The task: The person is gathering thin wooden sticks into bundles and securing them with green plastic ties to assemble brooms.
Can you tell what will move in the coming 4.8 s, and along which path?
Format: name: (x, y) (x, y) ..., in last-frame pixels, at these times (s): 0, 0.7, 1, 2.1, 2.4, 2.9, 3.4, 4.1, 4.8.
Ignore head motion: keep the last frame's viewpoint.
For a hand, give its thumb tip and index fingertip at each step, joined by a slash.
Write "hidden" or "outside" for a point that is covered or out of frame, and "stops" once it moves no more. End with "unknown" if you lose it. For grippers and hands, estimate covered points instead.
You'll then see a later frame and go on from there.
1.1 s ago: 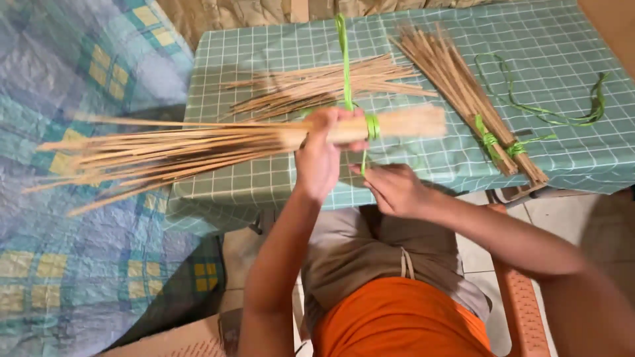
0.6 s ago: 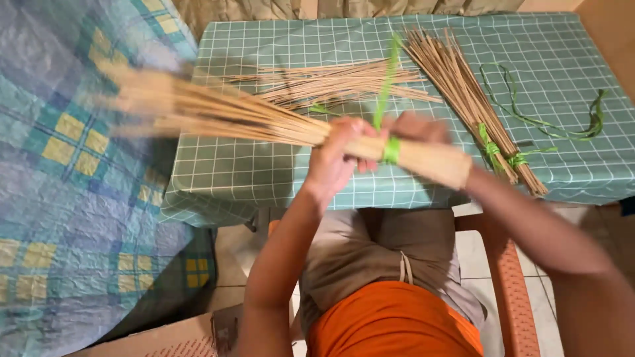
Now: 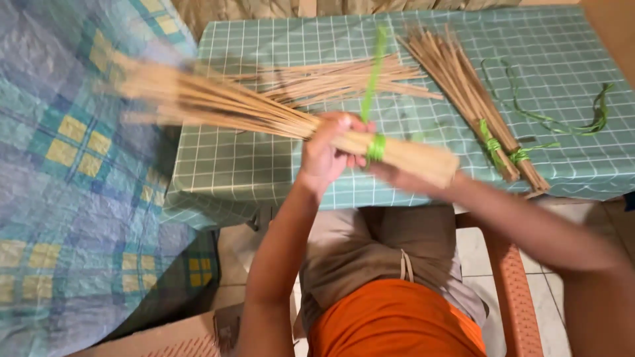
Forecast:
bundle of thin wooden sticks: (283, 121) (250, 114) (254, 110) (287, 131) (261, 117) (259, 132) (273, 149) (265, 147) (257, 157)
green plastic tie: (376, 148) (383, 136) (390, 173) (356, 117) (371, 149) (355, 120) (366, 145) (367, 152) (371, 157)
left hand: (345, 117)/(365, 124) (351, 108)/(362, 126) (370, 137)/(372, 156) (328, 100)/(338, 109) (352, 125)/(352, 136) (326, 103)/(333, 114) (346, 131)/(345, 126) (361, 150)/(359, 140) (363, 149)/(360, 151)
right hand: (381, 162)/(361, 157) (380, 192)/(370, 193) (417, 143)/(401, 150) (377, 164)/(367, 157) (394, 136)/(394, 136) (375, 161)/(369, 157) (381, 136)/(380, 132) (377, 150)/(373, 147) (373, 152)/(381, 145)

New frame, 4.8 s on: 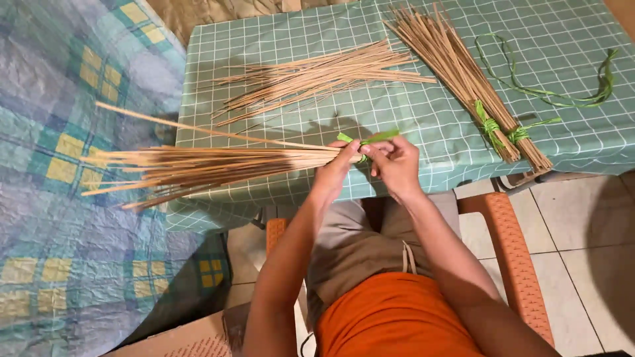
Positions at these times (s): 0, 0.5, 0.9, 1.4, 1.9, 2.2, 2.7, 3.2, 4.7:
bundle of thin wooden sticks: (248, 162) (249, 158) (247, 153) (247, 140) (235, 160) (237, 141) (238, 133) (246, 132) (482, 71)
green plastic tie: (362, 151) (358, 161) (359, 156) (359, 154) (368, 153) (360, 155) (345, 152) (341, 153) (500, 114)
left hand: (354, 144)/(352, 146) (352, 142)/(346, 145) (363, 148)/(354, 152) (366, 149)/(356, 151) (373, 156)/(362, 158) (367, 151)/(356, 157) (331, 131)/(323, 135) (326, 132)/(313, 133) (314, 136)/(321, 122)
right hand: (363, 146)/(371, 138) (360, 156)/(358, 146) (371, 149)/(368, 138) (373, 146)/(367, 138) (377, 138)/(375, 131) (370, 149)/(380, 151) (362, 155)/(360, 160) (360, 162)/(366, 166) (521, 132)/(522, 129)

